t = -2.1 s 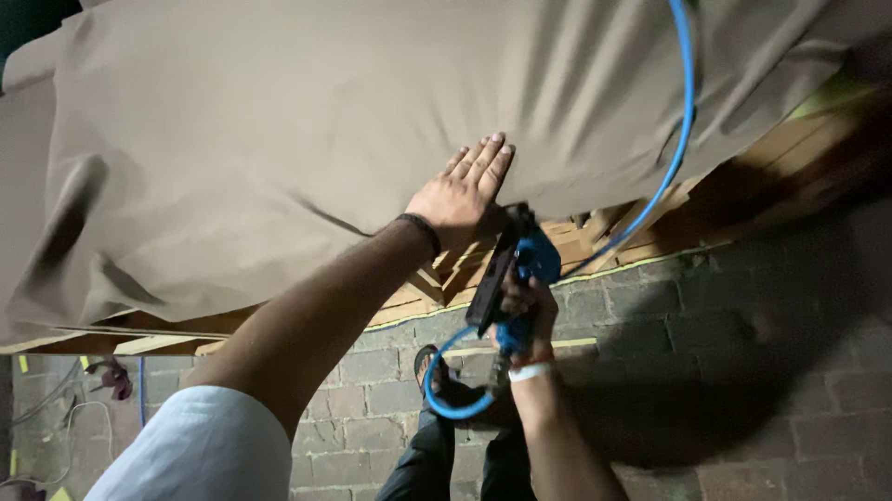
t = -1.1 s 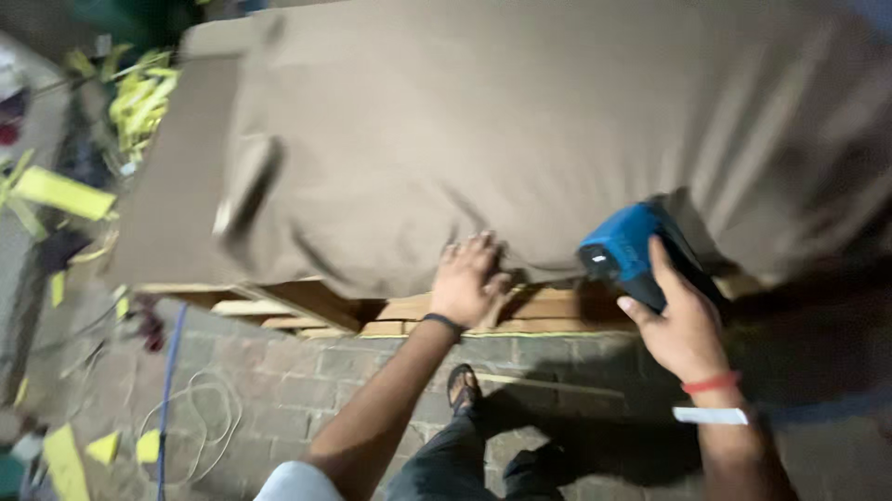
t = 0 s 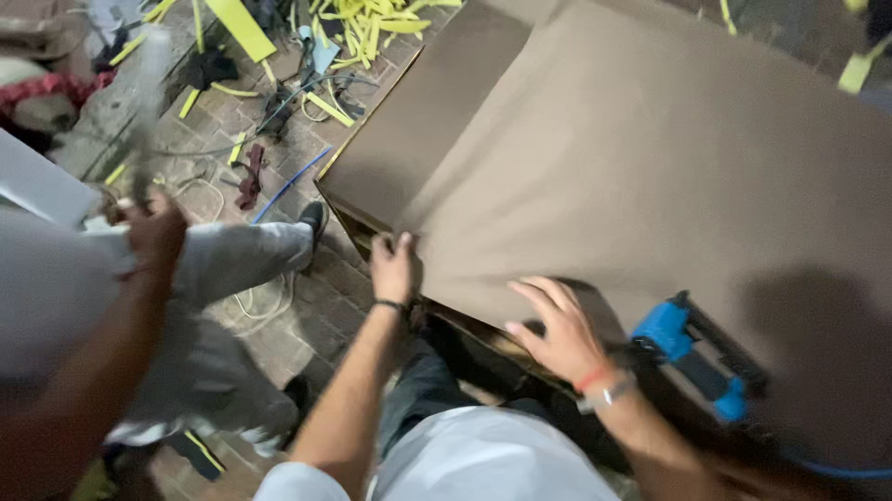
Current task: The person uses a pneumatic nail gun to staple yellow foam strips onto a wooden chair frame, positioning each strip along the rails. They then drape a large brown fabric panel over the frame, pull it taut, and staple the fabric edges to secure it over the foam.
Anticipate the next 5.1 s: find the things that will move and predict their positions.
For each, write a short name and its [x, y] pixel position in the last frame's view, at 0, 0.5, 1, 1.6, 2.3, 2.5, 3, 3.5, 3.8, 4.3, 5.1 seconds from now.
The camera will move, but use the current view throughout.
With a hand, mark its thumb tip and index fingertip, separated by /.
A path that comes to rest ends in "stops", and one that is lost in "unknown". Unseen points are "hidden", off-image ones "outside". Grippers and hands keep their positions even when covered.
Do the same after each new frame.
blue pneumatic staple gun: [694, 355] [694, 355] [694, 355] [694, 355] [694, 355] [694, 355] [694, 355] [694, 355] [730, 385] [546, 239] [498, 234]
large brown fabric panel: [655, 195] [617, 179] [618, 153] [606, 144] [596, 131] [595, 128] [587, 155] [623, 182] [676, 226] [602, 170] [584, 169]
left hand: [406, 231]/[391, 237] [448, 240]/[449, 247] [471, 208]/[452, 211] [472, 216]/[468, 238] [469, 214]/[460, 230] [459, 214]/[453, 240] [442, 242]/[436, 267] [445, 277]/[431, 299] [441, 271]/[429, 297] [442, 253]/[436, 279] [443, 253]/[436, 275]
right hand: [519, 319]/[522, 284] [494, 206]/[464, 195] [472, 200]/[476, 193] [474, 196]/[467, 193] [469, 195]/[463, 190] [463, 198]/[461, 195] [423, 197]/[453, 203] [548, 238]/[554, 228] [719, 428]/[757, 384] [541, 262]/[562, 254] [500, 252]/[513, 243]

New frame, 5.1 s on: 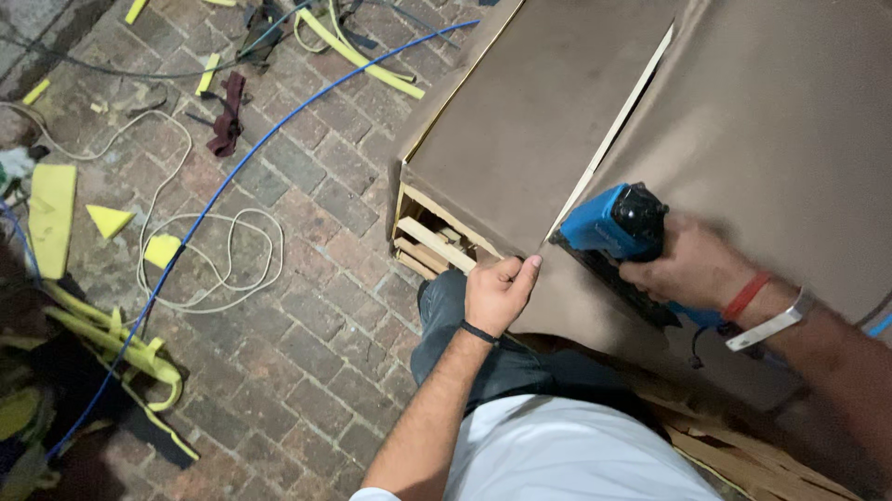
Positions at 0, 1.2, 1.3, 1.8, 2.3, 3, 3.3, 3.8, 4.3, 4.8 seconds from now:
blue pneumatic staple gun: [624, 248] [551, 348] [542, 341] [535, 340] [740, 423] outside outside outside stops
large brown fabric panel: [760, 181] [757, 231] [753, 241] [744, 265] [780, 296] [693, 207] [693, 207] [693, 207] outside outside
left hand: [536, 260]/[519, 284] [528, 273]/[511, 271] [527, 273]/[513, 270] [524, 272]/[508, 275] [504, 283]/[494, 278] [762, 483]/[813, 428] outside/[891, 481] outside outside outside
right hand: [620, 269]/[635, 259] [551, 384]/[556, 311] [541, 373]/[550, 309] [528, 363]/[539, 315] [682, 430]/[727, 380] outside outside outside outside outside

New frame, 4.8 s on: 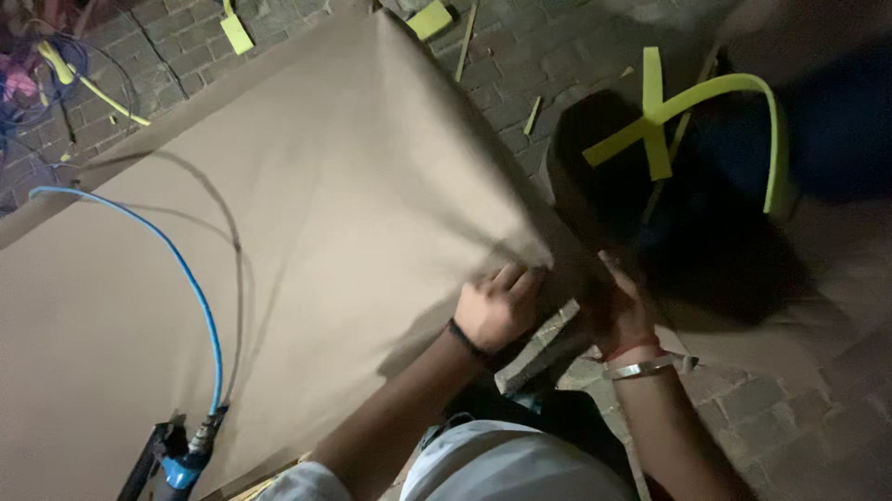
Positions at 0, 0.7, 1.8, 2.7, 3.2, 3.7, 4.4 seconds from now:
large brown fabric panel: [279, 264] [328, 251] [320, 216] [324, 201] [333, 204] [333, 256] [293, 282]
left hand: [535, 296]/[543, 269] [546, 311]/[555, 294] [534, 241]/[524, 237] [516, 251]/[504, 252] [539, 282]/[538, 232] [549, 269]/[521, 221] [496, 245]/[505, 206]
right hand: [600, 262]/[576, 250] [528, 265]/[521, 278] [546, 255]/[545, 273] [554, 288]/[554, 288] [541, 291]/[546, 291] [544, 274]/[545, 274] [527, 290]/[544, 295]

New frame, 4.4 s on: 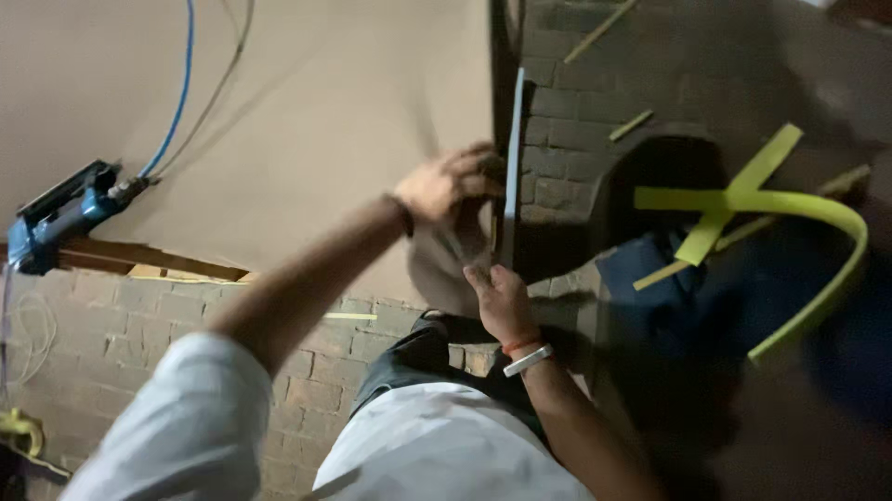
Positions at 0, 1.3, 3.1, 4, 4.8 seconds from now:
blue pneumatic staple gun: [70, 212] [70, 212] [85, 194] [543, 139] [525, 162]
large brown fabric panel: [265, 125] [326, 140] [156, 66] [401, 129] [409, 144]
left hand: [467, 214]/[500, 184] [421, 191]/[405, 150] [429, 229]/[431, 182] [506, 231]/[497, 194] [501, 223]/[503, 211]
right hand: [468, 271]/[482, 287] [474, 270]/[486, 285] [133, 221]/[77, 180] [562, 166]/[575, 160] [539, 186]/[542, 182]

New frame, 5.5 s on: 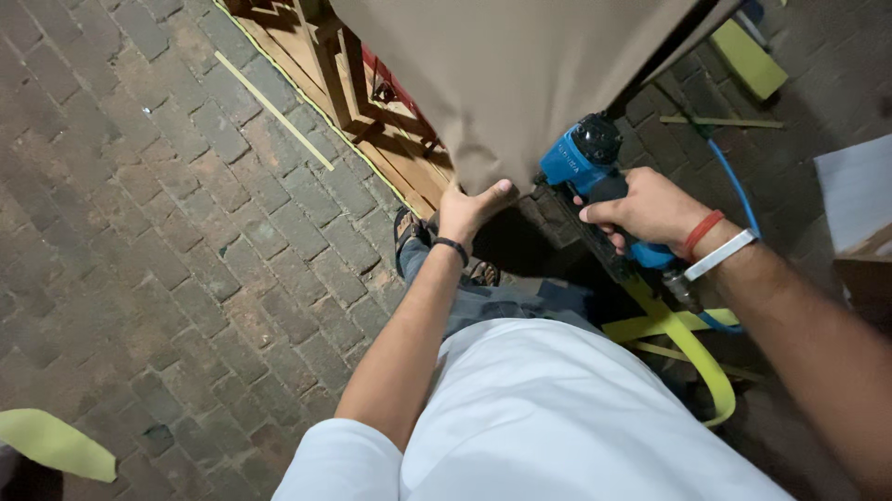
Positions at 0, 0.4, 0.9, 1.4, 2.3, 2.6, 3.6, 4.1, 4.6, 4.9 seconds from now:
blue pneumatic staple gun: [602, 188] [600, 183] [585, 216] [545, 250] [551, 249] [596, 213] outside outside outside outside
large brown fabric panel: [523, 70] [526, 61] [534, 56] [536, 64] outside stops
left hand: [506, 182]/[482, 168] [504, 186]/[487, 186] [513, 181]/[502, 175] [533, 191]/[516, 189] [461, 166]/[442, 140] [464, 148]/[470, 101] [210, 34]/[216, 21] outside outside outside
right hand: [585, 217]/[582, 211] [585, 214]/[580, 206] [569, 249]/[564, 222] [541, 282]/[548, 233] [535, 279]/[566, 238] [555, 233]/[571, 245] outside outside outside outside

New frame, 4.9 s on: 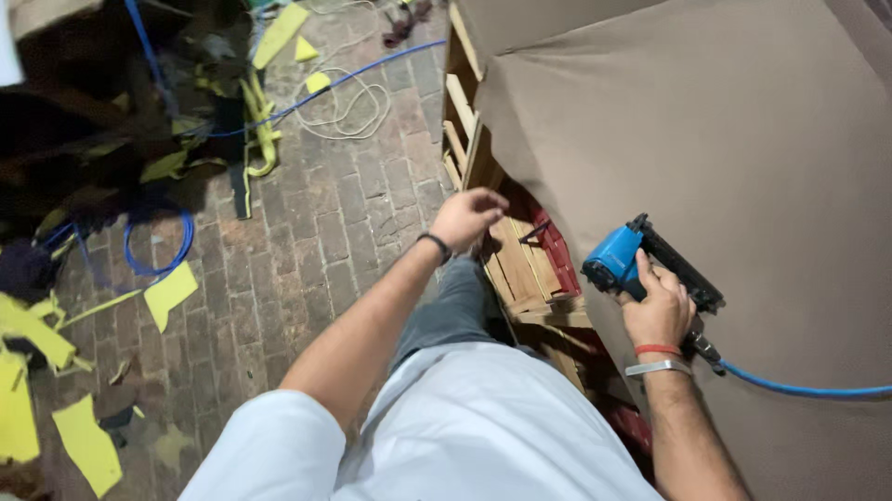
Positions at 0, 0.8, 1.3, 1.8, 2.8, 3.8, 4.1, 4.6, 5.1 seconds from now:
blue pneumatic staple gun: [644, 271] [570, 349] [627, 258] [619, 266] [743, 142] [758, 127] stops
large brown fabric panel: [725, 195] [725, 195] [725, 195] [725, 195] [745, 207] [765, 142] [771, 109] [792, 103] [786, 110]
left hand: [499, 213]/[504, 204] [558, 136]/[561, 91] [543, 129]/[547, 73] [553, 128]/[557, 74] [693, 46]/[672, 55] [755, 34]/[765, 34] [758, 27]/[737, 24] [772, 26]/[752, 39] [769, 25]/[757, 29]
right hand: [616, 297]/[635, 253] [546, 368]/[565, 327] [582, 266]/[622, 237] [577, 275]/[612, 246] [692, 165]/[732, 137] [789, 18]/[768, 7] [778, 15]/[774, 20] [811, 19]/[778, 20] [788, 6]/outside

